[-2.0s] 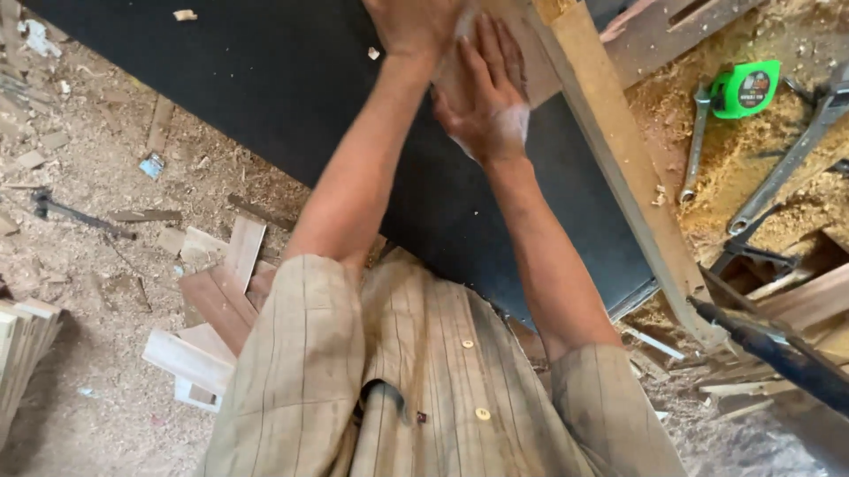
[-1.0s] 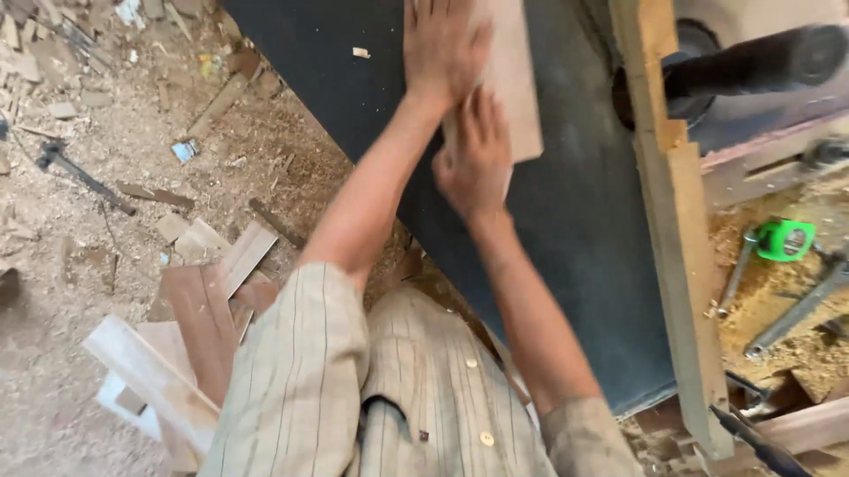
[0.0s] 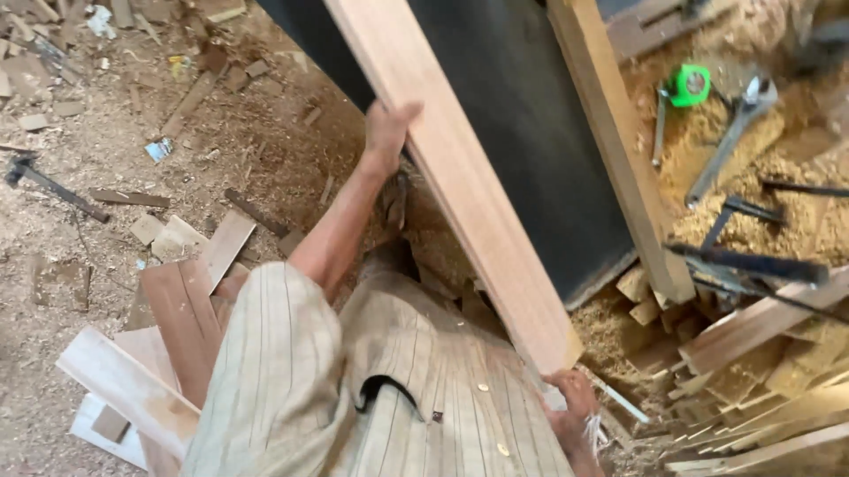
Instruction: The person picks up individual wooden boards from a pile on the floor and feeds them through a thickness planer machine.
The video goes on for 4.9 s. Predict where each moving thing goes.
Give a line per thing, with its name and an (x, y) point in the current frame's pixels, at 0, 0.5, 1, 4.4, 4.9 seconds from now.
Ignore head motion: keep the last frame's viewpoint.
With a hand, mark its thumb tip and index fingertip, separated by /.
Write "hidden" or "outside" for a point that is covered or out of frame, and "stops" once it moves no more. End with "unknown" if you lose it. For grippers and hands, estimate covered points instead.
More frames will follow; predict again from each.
long pale wooden board: (448, 152) (522, 238) (593, 249) (477, 67) (471, 36)
left hand: (431, 108)/(409, 99) (519, 332)/(515, 335) (589, 167)/(576, 140) unknown
right hand: (537, 380)/(555, 370) (608, 358)/(605, 366) (671, 327)/(662, 337) (488, 72)/(509, 42) outside

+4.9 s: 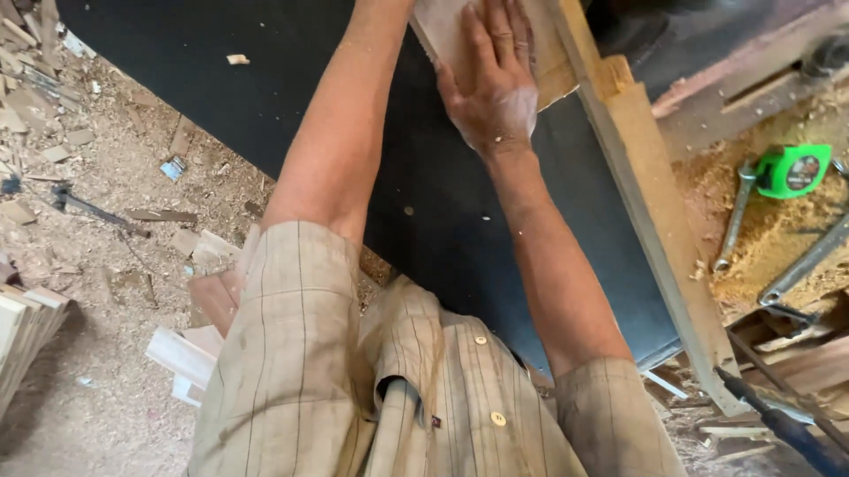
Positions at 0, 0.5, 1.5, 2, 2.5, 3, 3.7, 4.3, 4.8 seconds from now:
long pale wooden board: (491, 33) (421, 6) (3, 105) outside outside outside outside hidden hidden
wide reddish-brown board: (216, 301) (216, 301) (216, 301) (216, 301) (216, 301) (216, 301) (216, 301) (216, 301) (239, 311)
right hand: (441, 55)/(472, 6) (380, 139)/(384, 91) (195, 291)/(210, 278) (17, 352)/(48, 331) outside outside (97, 301)/(80, 275) (108, 296)/(74, 275) (123, 237)/(99, 226)

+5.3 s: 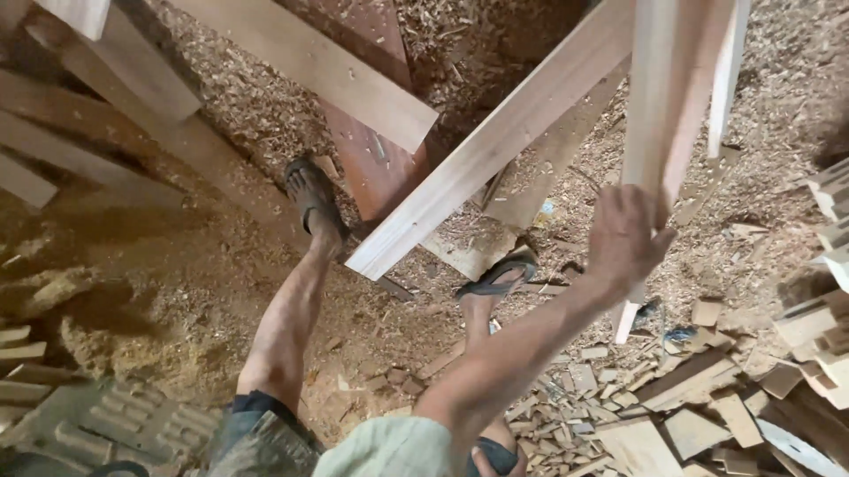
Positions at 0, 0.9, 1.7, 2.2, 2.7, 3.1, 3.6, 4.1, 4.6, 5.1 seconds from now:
wide reddish-brown board: (696, 93) (762, 92) stops
pale streaked wooden plank: (650, 93) (505, 162) (467, 162) (72, 21) (72, 21) (72, 21) (72, 21) (72, 21) hidden hidden
narrow pale grooved board: (497, 135) (497, 135) (497, 135) (497, 135) (490, 148) (537, 187) (566, 210) outside outside outside
left hand: (662, 236)/(635, 197) (453, 283)/(541, 308) (328, 386)/(347, 332) outside (444, 189)/(419, 162) (470, 255)/(460, 261) (455, 430)/(447, 405) (499, 450)/(516, 429) outside outside
right hand: (465, 419)/(504, 411) (482, 448)/(519, 442) (488, 431)/(531, 430) (463, 425)/(505, 416) (495, 428)/(538, 425) (511, 425)/(538, 411) (536, 276)/(508, 269) outside outside unknown

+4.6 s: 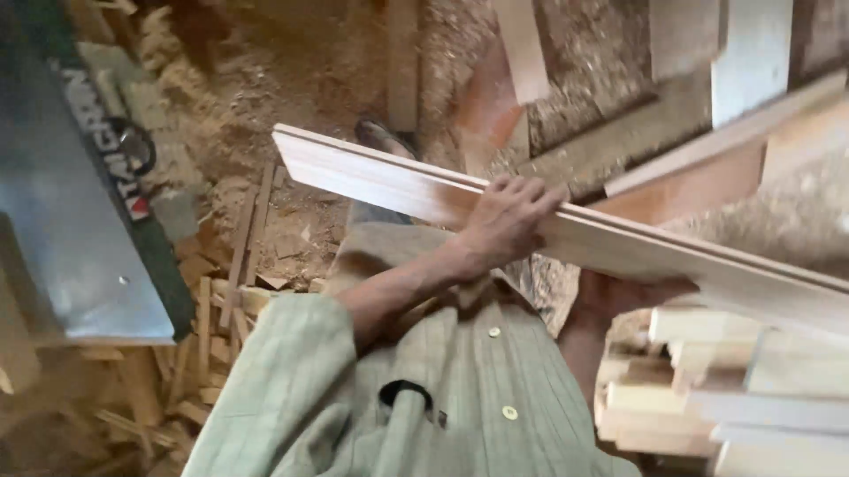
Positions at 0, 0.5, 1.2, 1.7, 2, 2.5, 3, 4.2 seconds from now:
narrow pale grooved board: (584, 238) outside outside outside outside outside outside outside
left hand: (540, 238)/(574, 189) (333, 68)/outside outside outside outside outside (28, 77)/(19, 101) (7, 147)/(7, 171)
right hand: (651, 266)/(675, 250) outside outside outside outside outside outside outside

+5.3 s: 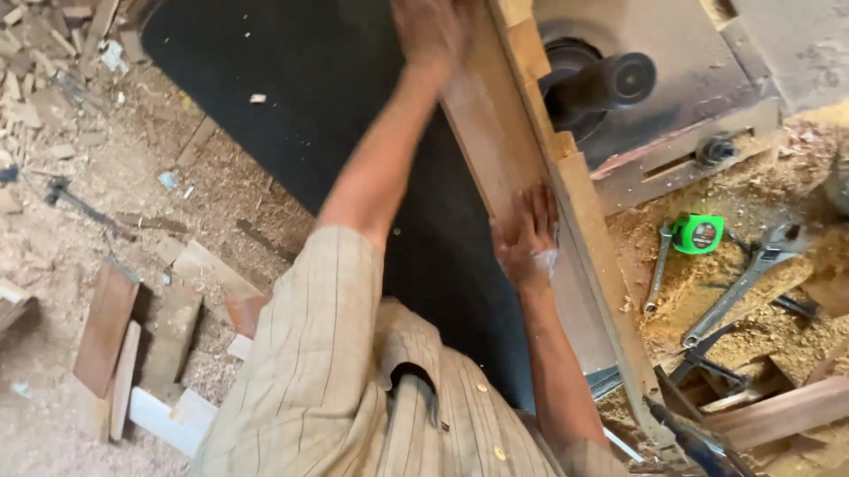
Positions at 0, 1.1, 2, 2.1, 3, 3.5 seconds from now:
narrow pale grooved board: (504, 152) (478, 96) (493, 39) (464, 31) (471, 359) (486, 415)
right hand: (493, 217)/(518, 193) (488, 177)/(505, 155) (426, 4)/outside (395, 10)/outside (529, 422)/(519, 429) outside

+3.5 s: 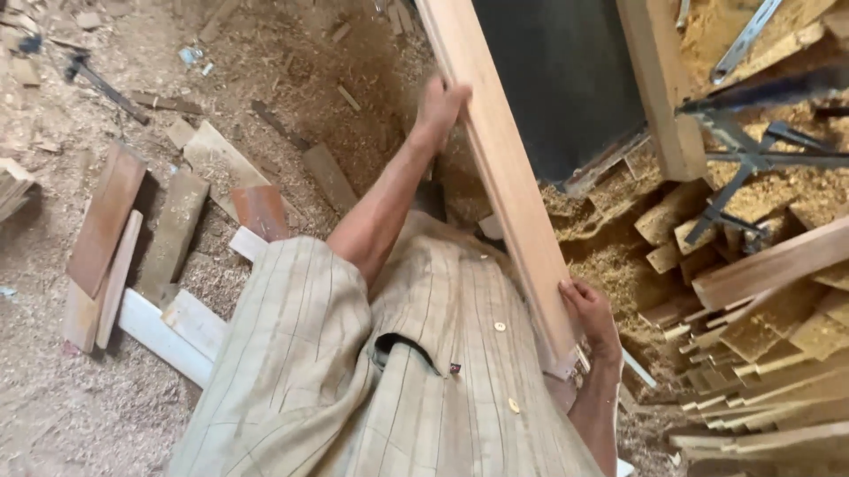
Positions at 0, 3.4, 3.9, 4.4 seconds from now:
narrow pale grooved board: (501, 166) outside outside outside
left hand: (474, 89)/(463, 79) outside unknown
right hand: (559, 284)/(558, 287) outside outside outside

